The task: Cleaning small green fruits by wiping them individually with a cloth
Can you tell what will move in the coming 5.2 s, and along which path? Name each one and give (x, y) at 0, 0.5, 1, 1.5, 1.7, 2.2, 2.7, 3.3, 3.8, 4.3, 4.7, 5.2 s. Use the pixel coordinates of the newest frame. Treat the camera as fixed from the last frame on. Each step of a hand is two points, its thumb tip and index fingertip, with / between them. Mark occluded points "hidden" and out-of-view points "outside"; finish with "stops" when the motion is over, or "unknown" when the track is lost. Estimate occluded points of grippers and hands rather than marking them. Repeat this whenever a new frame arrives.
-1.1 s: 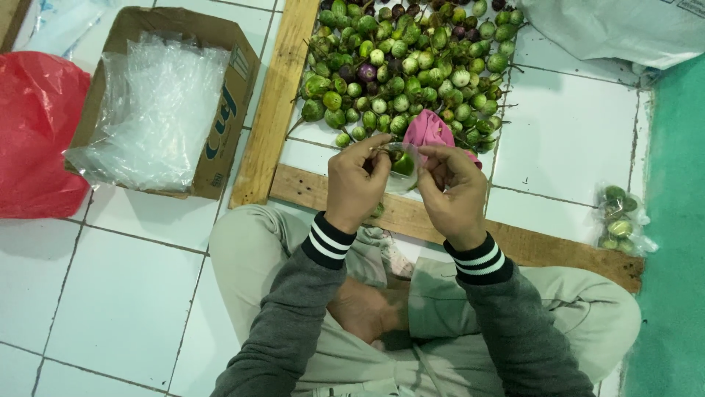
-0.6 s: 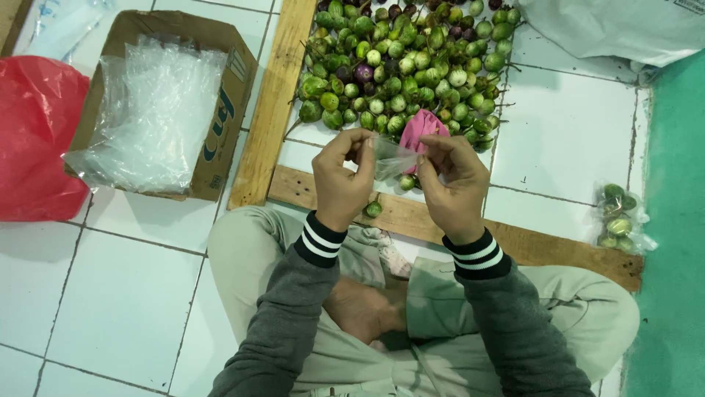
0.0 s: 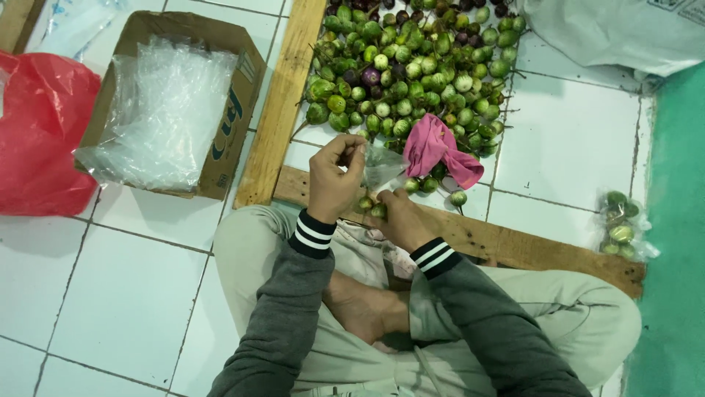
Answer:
small clear plastic bag: (382, 168) (377, 168) (367, 169) (367, 168) (368, 171) (372, 171) (368, 174) (377, 196) (387, 221) (376, 211) (372, 113) (523, 235)
small round green fruit: (378, 211) (398, 194) hidden hidden hidden hidden hidden hidden hidden hidden hidden hidden
small round green fruit: (365, 204) (365, 204) (365, 204) (365, 204) (367, 204) (388, 176) hidden hidden hidden hidden hidden hidden
left hand: (358, 145)/(366, 142) (356, 150)/(364, 147) (356, 153)/(363, 151) (345, 148)/(353, 148) (346, 151)/(352, 151) (354, 156)/(360, 153) (352, 154)/(358, 153) (369, 162)/(376, 161) (424, 232)/(420, 195) (397, 225)/(388, 229) (372, 128)/(382, 127) (506, 230)/(511, 221)
right hand: (371, 222)/(379, 200) (397, 208)/(386, 182) (372, 155)/(369, 149) (363, 204)/(369, 197) (366, 214)/(363, 198) (387, 181)/(377, 163) (365, 179)/(368, 154) (386, 200)/(392, 198) (386, 196)/(402, 211) (397, 201)/(391, 196) (390, 151)/(383, 160) (471, 208)/(474, 204)

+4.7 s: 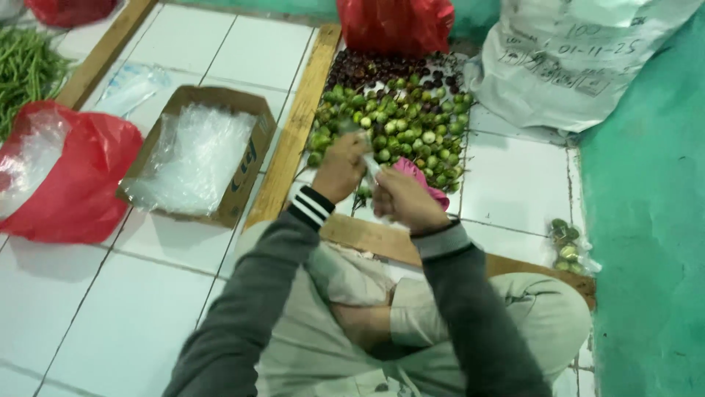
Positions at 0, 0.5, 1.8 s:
small clear plastic bag: (361, 148) (464, 213) (533, 183)
left hand: (362, 157)/(369, 157) (445, 197)/(448, 193) (537, 184)/(527, 173)
right hand: (376, 176)/(370, 184) (432, 204)/(434, 202) (550, 174)/(555, 172)

